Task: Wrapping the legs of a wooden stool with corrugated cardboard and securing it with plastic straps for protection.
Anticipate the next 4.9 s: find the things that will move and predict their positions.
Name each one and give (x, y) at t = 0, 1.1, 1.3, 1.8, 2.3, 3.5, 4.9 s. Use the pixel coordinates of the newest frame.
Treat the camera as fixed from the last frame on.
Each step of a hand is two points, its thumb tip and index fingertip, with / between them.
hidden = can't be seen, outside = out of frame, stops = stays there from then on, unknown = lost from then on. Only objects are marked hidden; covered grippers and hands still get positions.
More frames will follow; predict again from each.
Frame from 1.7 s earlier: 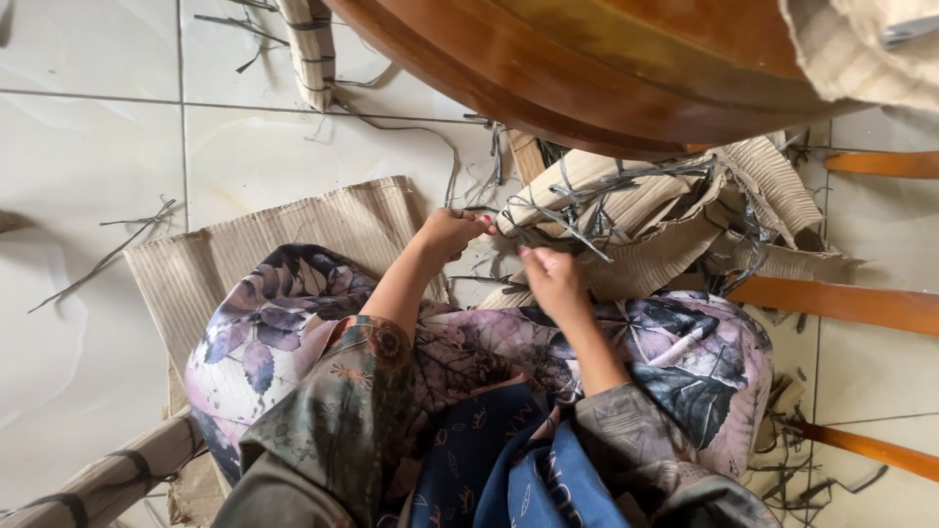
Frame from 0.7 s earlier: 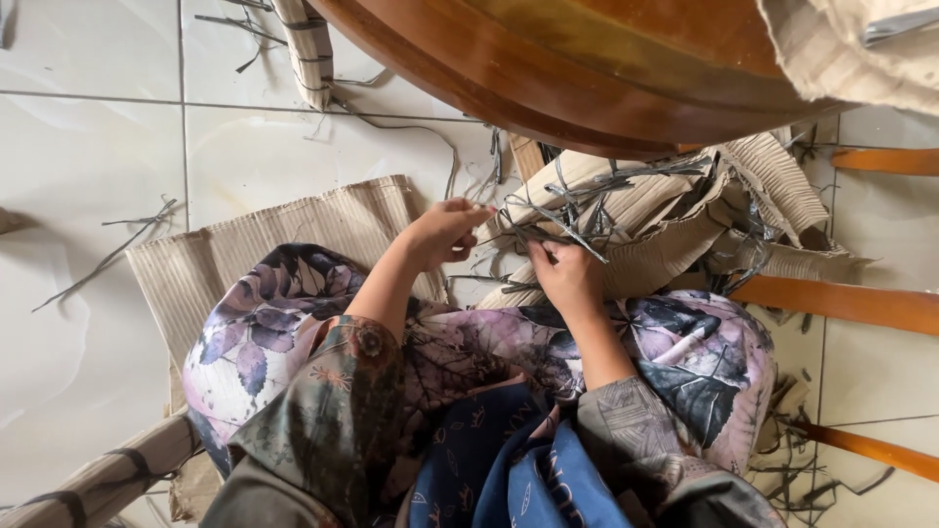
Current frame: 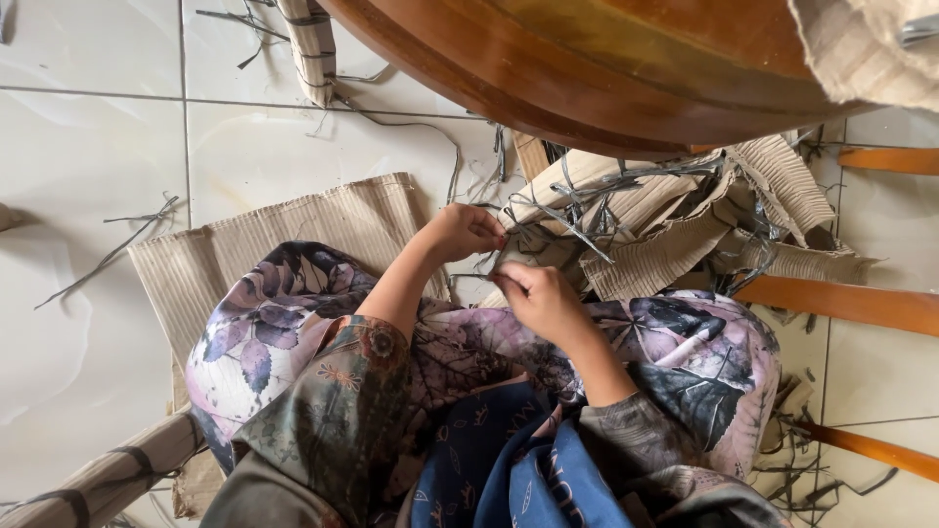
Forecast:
knotted gray plastic strap: (505, 242) (509, 239) (507, 236) (510, 235) (508, 232) (512, 228) (530, 218)
left hand: (501, 247)/(502, 237) (495, 251)/(500, 237) (494, 250)/(500, 238) (504, 246)/(495, 243) (495, 245)/(494, 236) (487, 220)/(480, 218) (531, 243)/(513, 198)
right hand: (499, 280)/(491, 279) (498, 250)/(500, 247) (498, 247)/(503, 243) (507, 248)/(512, 239) (512, 245)/(521, 237) (527, 246)/(517, 252) (490, 254)/(512, 241)

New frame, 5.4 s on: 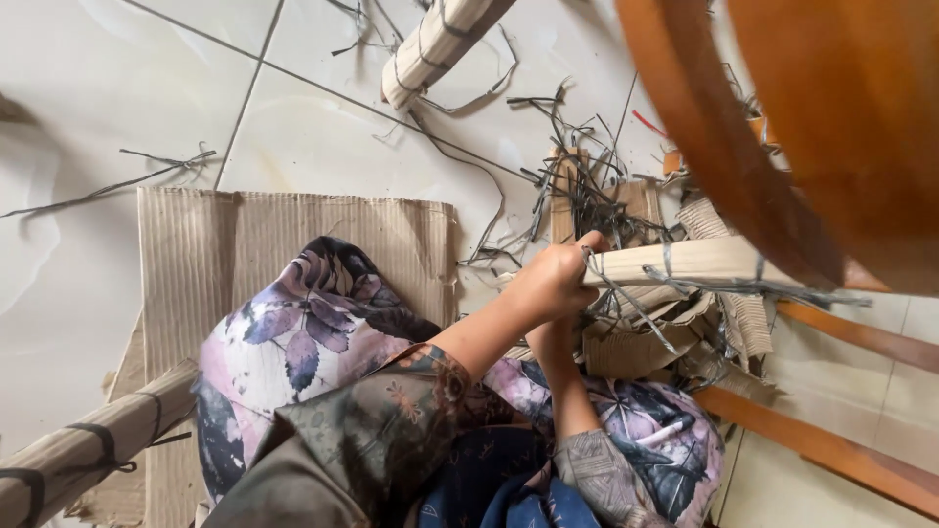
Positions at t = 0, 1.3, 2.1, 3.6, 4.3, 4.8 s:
wooden chair with round seat: (807, 139) (807, 139) (807, 139) outside outside outside
knotted gray plastic strap: (594, 268) (431, 202) (372, 217) hidden hidden hidden
left hand: (590, 291)/(602, 254) (452, 234)/(441, 205) (443, 304)/(414, 314) (726, 229)/(707, 186) (472, 197)/(483, 144) (410, 130)/(431, 61)
right hand: (479, 305)/(500, 290) (379, 236)/(401, 219) (473, 277)/(478, 259) (513, 296)/(521, 271) (551, 265)/(584, 242) (498, 272)/(528, 267)

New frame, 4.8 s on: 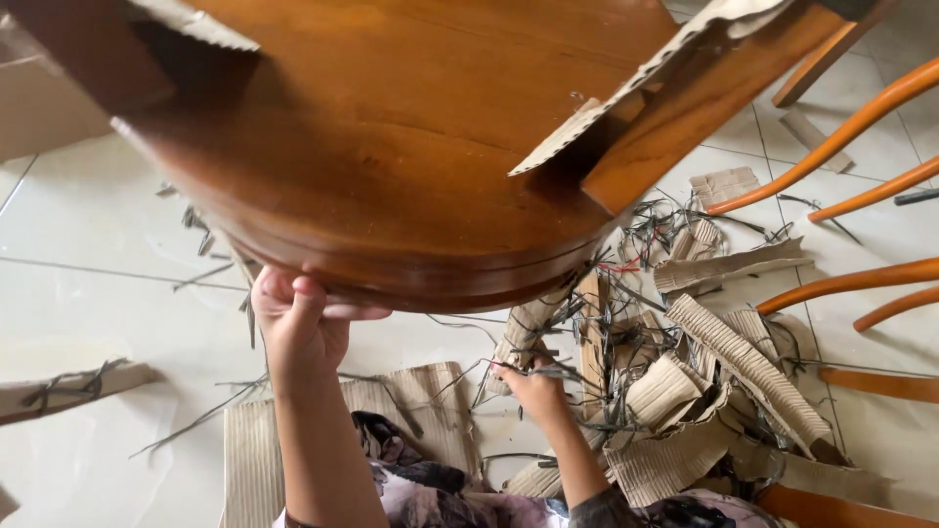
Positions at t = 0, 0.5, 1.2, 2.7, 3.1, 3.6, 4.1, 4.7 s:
wooden chair with round seat: (396, 139) (399, 128) (392, 112) (416, 146) (416, 135) (393, 167) (344, 189) (372, 171)
left hand: (293, 281)/(307, 245) (195, 238)/(232, 214) (428, 319)/(418, 288) (272, 334)/(265, 292) (257, 302)/(212, 258) (468, 426)/(489, 344) (330, 410)/(357, 313) (118, 303)/(171, 238)
right hand: (485, 374)/(514, 363) (443, 396)/(448, 378) (443, 416)/(445, 405) (404, 366)/(402, 403) (377, 392)/(396, 386) (575, 294)/(571, 275) (570, 302)/(550, 277) (409, 353)/(429, 354)

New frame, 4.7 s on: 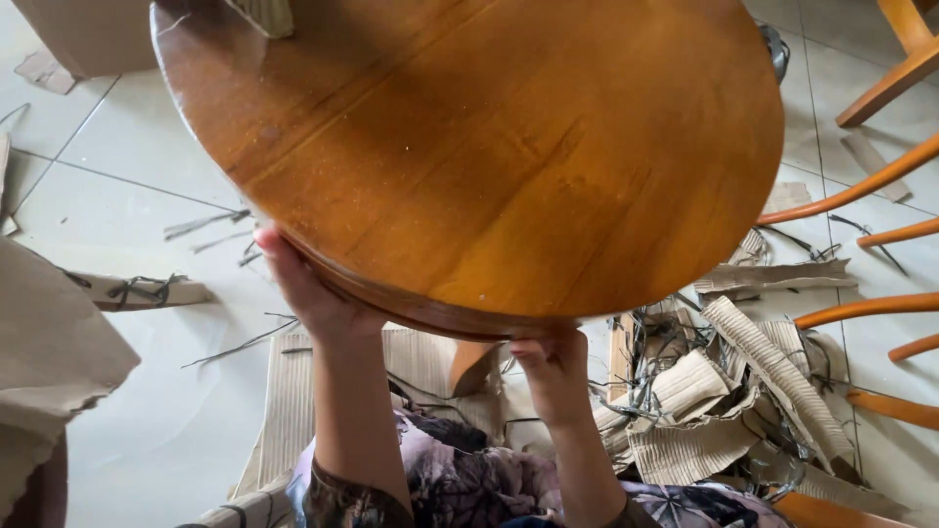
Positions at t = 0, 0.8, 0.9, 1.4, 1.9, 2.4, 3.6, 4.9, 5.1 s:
wooden chair with round seat: (477, 154) (527, 147) (532, 146) (565, 146) (497, 213) stops
short corrugated cardboard piece: (566, 451) (566, 451) (566, 451) (566, 451) (566, 451) (566, 451) (595, 437) (654, 420) (610, 423)
dark gray plastic strap length: hidden hidden hidden hidden (563, 381) (584, 401) (630, 387) stops
left hand: (256, 247)/(305, 193) (301, 176)/(338, 143) (304, 175)/(342, 141) (338, 178)/(389, 147) (475, 381)/(460, 373) (564, 490)/(578, 474) (586, 462)/(581, 444) (669, 455)/(650, 358) (625, 450)/(588, 417)
right hand: (503, 339)/(515, 343) (460, 341)/(491, 332) (462, 338)/(494, 335) (481, 354)/(516, 345) (619, 453)/(620, 427) (636, 422)/(632, 410) (677, 383)/(683, 373) (654, 428)/(671, 427) (615, 437)/(628, 433)

